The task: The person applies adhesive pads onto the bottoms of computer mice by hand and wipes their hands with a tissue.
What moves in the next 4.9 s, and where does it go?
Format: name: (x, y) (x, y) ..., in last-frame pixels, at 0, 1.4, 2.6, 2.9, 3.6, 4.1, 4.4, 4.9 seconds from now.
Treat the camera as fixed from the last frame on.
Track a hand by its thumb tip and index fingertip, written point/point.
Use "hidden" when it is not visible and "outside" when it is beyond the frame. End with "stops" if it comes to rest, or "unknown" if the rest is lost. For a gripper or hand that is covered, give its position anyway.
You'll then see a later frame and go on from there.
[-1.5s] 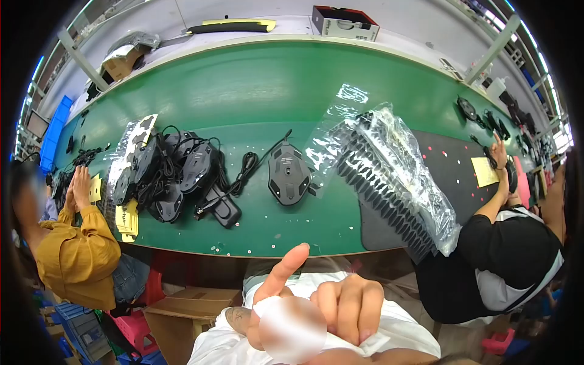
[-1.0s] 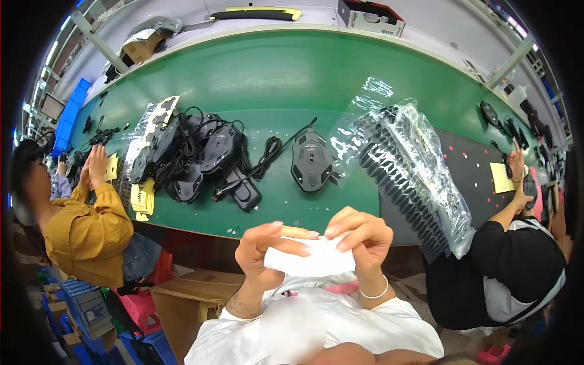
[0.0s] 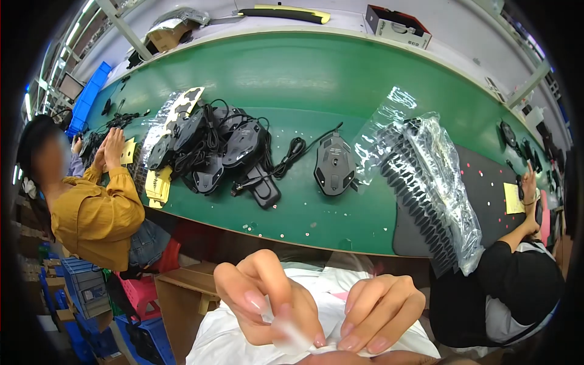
black wired computer mouse: (334, 165) (334, 165) (331, 157) (320, 146) (319, 143) (324, 149) (330, 158) (335, 161)
clear plastic backing strip: (381, 132) (381, 132) (381, 132) (364, 103) (353, 104) (350, 102) (348, 104) (342, 98)
left hand: (301, 341)/(244, 306) (177, 298)/(172, 295) (334, 146)/(322, 145) (315, 126)/(324, 126) (327, 139)/(325, 137) (332, 151)/(333, 143) (336, 167)/(341, 149) (340, 178)/(345, 159)
right hand: (367, 352)/(368, 352) (294, 243)/(282, 223) (362, 174)/(352, 148) (359, 180)/(353, 152) (357, 173)/(352, 148) (372, 158)/(367, 140) (375, 161)/(365, 146) (364, 162)/(358, 134)

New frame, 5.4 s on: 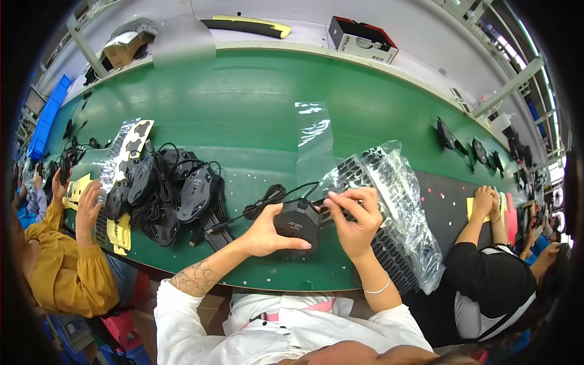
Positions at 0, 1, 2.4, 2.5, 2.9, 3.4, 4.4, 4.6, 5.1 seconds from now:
black wired computer mouse: (297, 226) (288, 209) (287, 208) (287, 207) (286, 207) (283, 205) (282, 202) (282, 203) (283, 207)
clear plastic backing strip: (314, 149) (278, 144) (286, 141) (286, 141) (287, 140) (288, 141) (282, 137) stops
left hand: (304, 246)/(306, 221) (289, 207)/(296, 196) (289, 205)/(297, 199) (290, 206)/(297, 199) (290, 206)/(297, 199) (288, 204)/(293, 196) (286, 199)/(289, 189) (286, 201)/(289, 191) (288, 204)/(290, 195)
right hand: (331, 203)/(333, 197) (322, 216)/(326, 216) (310, 223)/(314, 222) (310, 223)/(313, 222) (309, 223)/(314, 222) (308, 219)/(319, 218) (308, 219)/(312, 206) (310, 220)/(312, 209) (308, 224)/(309, 225)

